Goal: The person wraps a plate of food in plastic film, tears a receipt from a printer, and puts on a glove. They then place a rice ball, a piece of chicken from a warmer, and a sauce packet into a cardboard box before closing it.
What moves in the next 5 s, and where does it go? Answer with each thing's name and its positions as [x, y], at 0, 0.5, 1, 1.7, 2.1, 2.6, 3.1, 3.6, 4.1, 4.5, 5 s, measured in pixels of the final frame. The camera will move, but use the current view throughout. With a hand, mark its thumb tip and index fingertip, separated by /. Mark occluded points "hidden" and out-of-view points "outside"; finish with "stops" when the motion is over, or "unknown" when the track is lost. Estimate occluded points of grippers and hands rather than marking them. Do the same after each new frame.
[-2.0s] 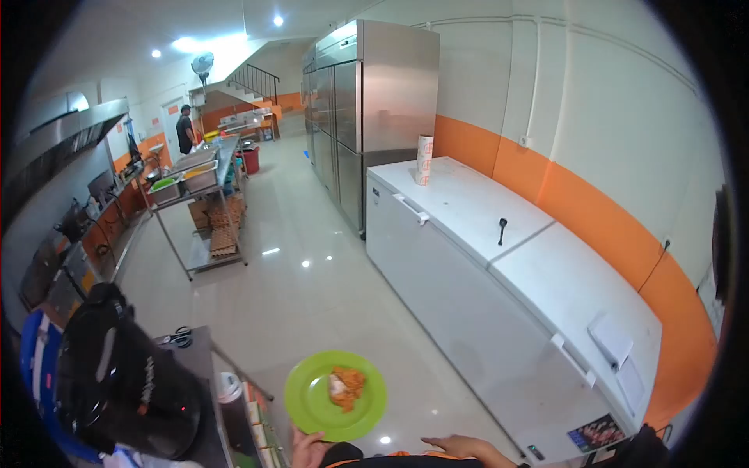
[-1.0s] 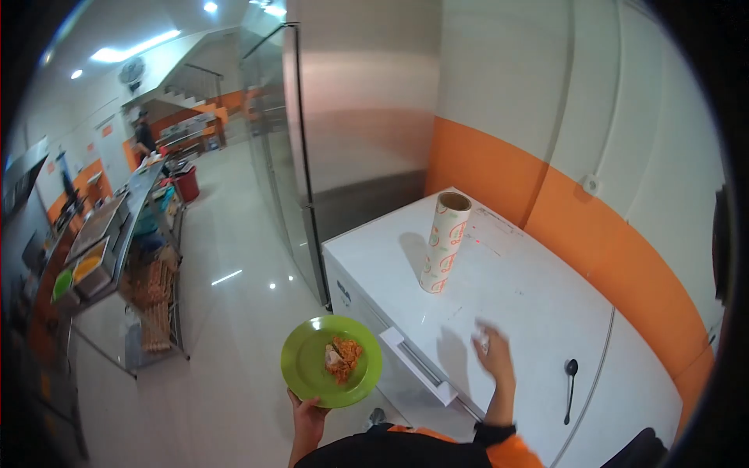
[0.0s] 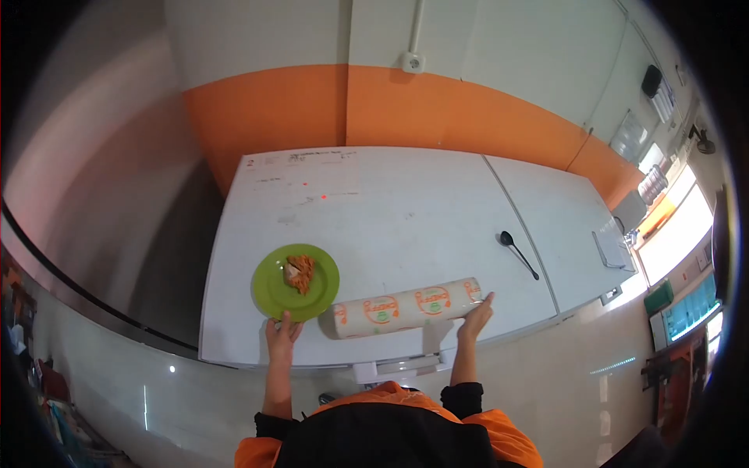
roll of plastic wrap: [407, 308] [353, 343] [350, 346] [353, 348] [356, 346] [349, 348] [333, 353] [334, 344] [326, 349] [326, 342] [325, 332]
left hand: [286, 312]/[283, 313] [270, 341]/[274, 342] [282, 334]/[279, 326] [392, 345]/[383, 316] [393, 331]/[391, 314] [394, 322]/[391, 319] [340, 328]/[338, 325] [315, 328]/[312, 325] [294, 334]/[291, 333] [283, 332]/[283, 330] [271, 337]/[270, 332]
right hand: [493, 290]/[469, 302] [425, 308]/[424, 301] [409, 315]/[409, 309] [420, 316]/[420, 310] [423, 327]/[422, 323] [404, 327]/[402, 323] [383, 314]/[383, 313] [380, 304]/[379, 303] [377, 296]/[375, 294] [374, 287]/[370, 284] [373, 278]/[369, 275]

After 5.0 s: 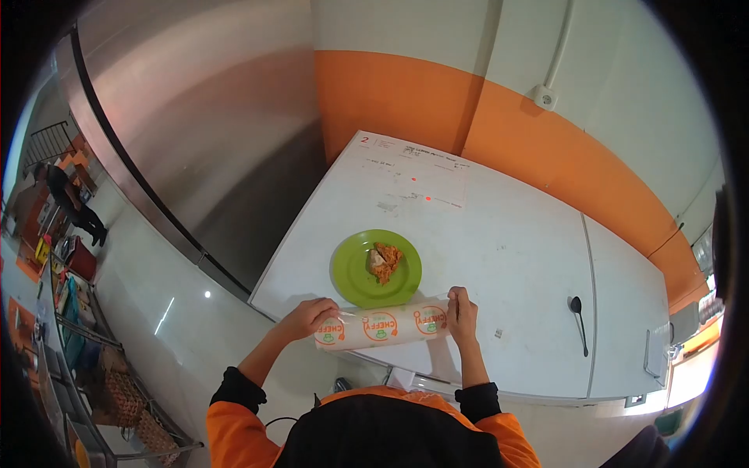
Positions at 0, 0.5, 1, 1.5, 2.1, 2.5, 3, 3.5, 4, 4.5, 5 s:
roll of plastic wrap: [382, 326] [388, 322] [394, 345] [384, 334] [390, 353] [389, 336] [382, 337] stops
left hand: [334, 313]/[335, 308] [329, 314]/[333, 305] [320, 319]/[319, 314] [314, 303]/[315, 299] [317, 293]/[315, 287] [324, 242]/[322, 240] [332, 204]/[332, 209] [329, 211]/[331, 213] [333, 228]/[347, 218] [333, 243]/[337, 246] [340, 249]/[346, 255]
right hand: [453, 296]/[451, 292] [466, 296]/[464, 295] [492, 298]/[493, 299] [493, 291]/[491, 292] [504, 258]/[496, 258] [470, 216]/[465, 218] [426, 191]/[425, 195] [424, 204]/[421, 206] [423, 216]/[412, 211] [414, 245]/[406, 247] [411, 245]/[409, 251]

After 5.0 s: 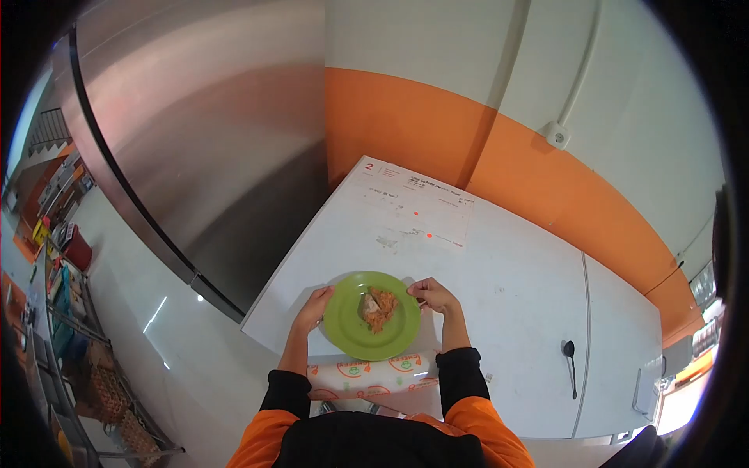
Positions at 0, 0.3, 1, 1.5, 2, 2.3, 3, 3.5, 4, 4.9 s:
green plate with fried chicken: [371, 316] [373, 316] [373, 306] [370, 301] [371, 308] [357, 299] [351, 292] [344, 286] [334, 271] [307, 277]
roll of plastic wrap: [372, 374] [372, 374] [383, 349] [389, 326] [381, 330] [387, 331] [383, 326] [381, 325] [363, 318] [361, 323]
left hand: [335, 286]/[341, 292] [335, 281]/[346, 286] [322, 286]/[335, 291] [321, 288]/[334, 293] [320, 300]/[331, 305] [306, 295]/[319, 298] [302, 288]/[315, 292] [295, 282]/[308, 285] [285, 269]/[297, 269] [256, 279]/[266, 279]
right hand: [408, 287]/[405, 292] [414, 286]/[410, 292] [409, 356]/[437, 333] [379, 347]/[428, 320] [370, 338]/[409, 313] [376, 340]/[416, 312] [369, 349]/[366, 336] [359, 348]/[358, 331] [360, 354]/[354, 336] [331, 357]/[323, 341]

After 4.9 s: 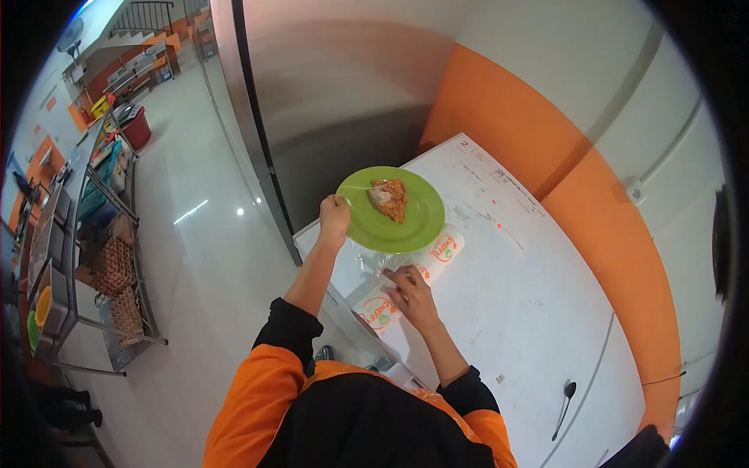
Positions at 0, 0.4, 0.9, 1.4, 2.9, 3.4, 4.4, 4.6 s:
green plate with fried chicken: [390, 209] [388, 209] [378, 192] [371, 188] [455, 254] [445, 335] [426, 361] [423, 365]
roll of plastic wrap: [410, 278] [411, 280] [403, 275] [403, 276] [469, 333] [452, 356] [435, 314] [433, 312]
left hand: [339, 192]/[347, 197] [336, 190]/[345, 194] [326, 172]/[335, 178] [321, 166]/[328, 171] [411, 212]/[416, 220] [430, 282]/[423, 287] [423, 311]/[422, 300] [418, 318]/[421, 311]
right hand: [386, 291]/[387, 272] [369, 310]/[379, 288] [356, 321]/[371, 298] [364, 334]/[373, 309] [452, 380]/[451, 366] [447, 370]/[473, 343] [457, 344]/[469, 330] [457, 338]/[468, 329]

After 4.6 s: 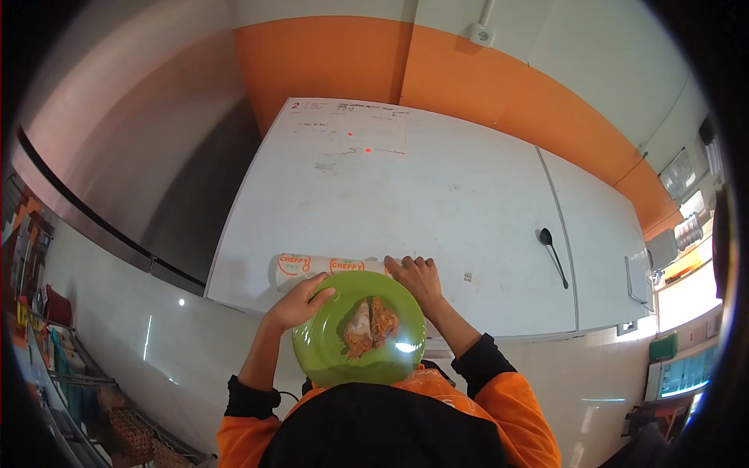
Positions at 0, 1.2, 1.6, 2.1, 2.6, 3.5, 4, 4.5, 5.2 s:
green plate with fried chicken: [358, 331] [305, 277] [301, 252] [288, 254] stops
roll of plastic wrap: [351, 270] [395, 250] [403, 253] [393, 252] [399, 250] [398, 249] [400, 238] [415, 200] [442, 161]
left hand: [333, 289]/[335, 279] [261, 263]/[264, 259] [261, 244]/[263, 248] [277, 247]/[263, 229] [355, 252]/[353, 252] [339, 297]/[343, 295] [329, 314]/[336, 312] [333, 317]/[337, 313] [385, 303]/[389, 294]
right hand: [391, 276]/[395, 261] [399, 295]/[435, 264] [406, 296]/[413, 251] [372, 264]/[366, 238] [366, 244]/[370, 241] [364, 226]/[369, 227] [366, 212]/[373, 213] [383, 175]/[387, 175] [435, 136]/[458, 127]

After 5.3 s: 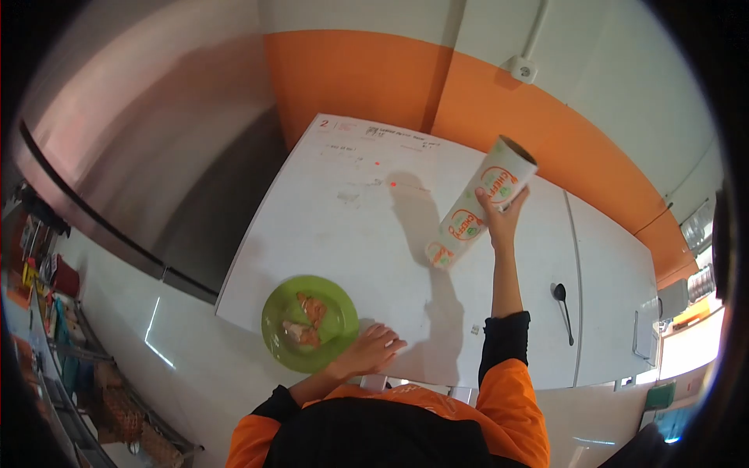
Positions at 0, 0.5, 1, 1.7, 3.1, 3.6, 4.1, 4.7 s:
green plate with fried chicken: [309, 323] [309, 323] [307, 325] [310, 323] outside hidden hidden hidden
roll of plastic wrap: [481, 202] [465, 216] [462, 218] [462, 218] hidden hidden hidden hidden
left hand: [393, 351]/[401, 341] [255, 351]/[256, 348] [284, 361]/[292, 354] [290, 349]/[291, 338] outside outside unknown
right hand: [473, 192]/[502, 178] [445, 235]/[482, 218] [362, 335]/[360, 334] [352, 351]/[348, 340] outside unknown

